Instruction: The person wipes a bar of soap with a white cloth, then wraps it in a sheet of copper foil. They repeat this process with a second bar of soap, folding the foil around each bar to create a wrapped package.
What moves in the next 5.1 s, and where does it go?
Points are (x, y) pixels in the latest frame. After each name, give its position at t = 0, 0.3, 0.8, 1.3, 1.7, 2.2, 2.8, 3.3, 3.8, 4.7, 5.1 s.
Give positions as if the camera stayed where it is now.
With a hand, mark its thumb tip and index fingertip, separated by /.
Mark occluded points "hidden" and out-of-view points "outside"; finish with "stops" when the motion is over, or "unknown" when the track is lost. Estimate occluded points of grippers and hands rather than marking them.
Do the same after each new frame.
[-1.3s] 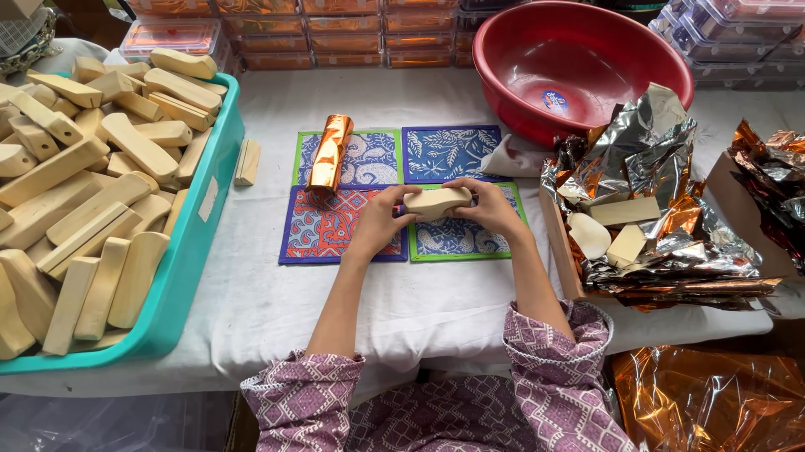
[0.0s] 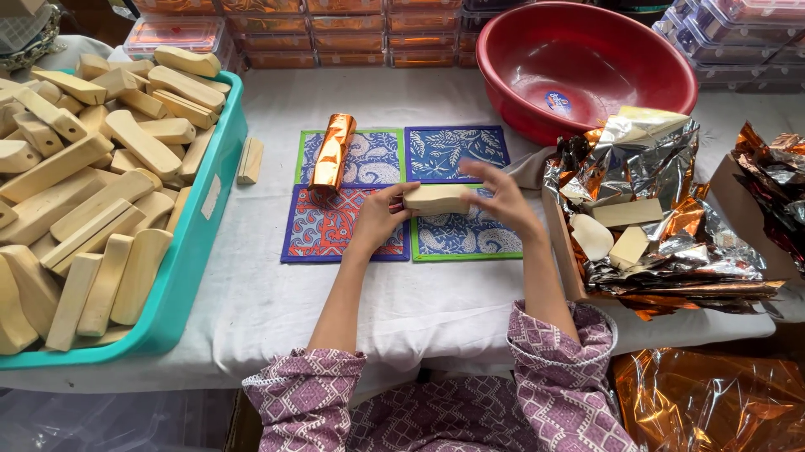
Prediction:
copper and silver foil sheet: (642, 157) (642, 157) (642, 157) (642, 157) (642, 157) (628, 147) (637, 144) (661, 131) (722, 128) (418, 162) (424, 176)
left hand: (417, 213)/(419, 181) (417, 212)/(422, 181) (419, 211)/(421, 179) (420, 213)/(414, 166) (416, 209)/(414, 177) (420, 211)/(413, 180) (420, 212)/(414, 181) (419, 211)/(413, 180) (419, 211)/(413, 179) (379, 183)/(390, 191) (384, 173)/(391, 179)
right hand: (457, 194)/(464, 161) (454, 212)/(447, 181) (454, 205)/(447, 174) (451, 191)/(458, 157) (643, 134)/(681, 111) (651, 167)/(646, 145) (659, 158)/(671, 159) (746, 135)/(750, 115) outside (482, 145)/(492, 127) (476, 162)/(488, 143)

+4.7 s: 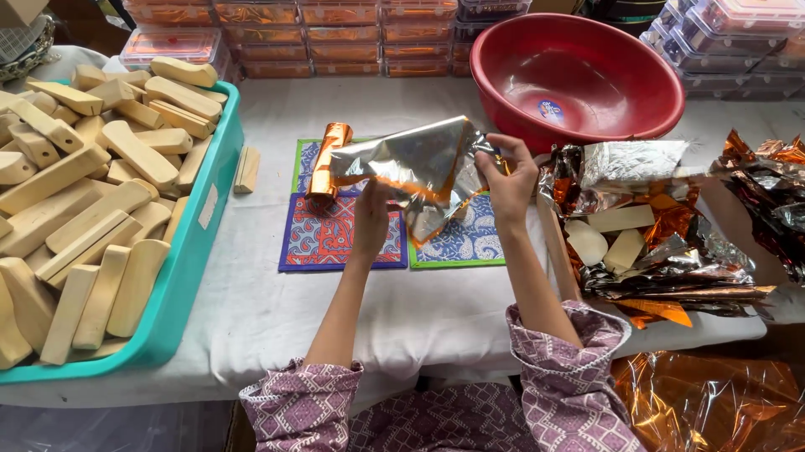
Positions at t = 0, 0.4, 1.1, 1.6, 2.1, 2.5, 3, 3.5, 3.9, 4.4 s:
copper and silver foil sheet: (415, 169) (421, 184) (435, 202) (415, 200) (419, 207) (420, 210) (420, 209) (421, 205) (426, 210) (396, 195)
copper and silver foil sheet: hidden hidden (556, 209) (628, 179) (645, 200) (645, 180) (654, 196) stops
small flat beige bar: (624, 250) (624, 250) (624, 250) (624, 250) (624, 250) (624, 250) (622, 255) (660, 202) (627, 237) (627, 237)
left hand: (376, 191)/(387, 198) (382, 181)/(388, 186) (390, 182)/(378, 189) (394, 187)/(380, 188) (395, 187)/(382, 189) (396, 188)/(383, 189) (396, 188)/(383, 191) (396, 187)/(384, 192) (392, 184)/(383, 184) (374, 175)/(358, 170)
right hand: (478, 154)/(489, 136) (473, 170)/(485, 151) (604, 162)/(607, 141) (657, 228)/(669, 205) (611, 237)/(606, 220) (649, 219)/(654, 187) (638, 274)/(607, 236) (648, 207)/(673, 202) (555, 185)/(570, 159) (436, 187)/(443, 165)

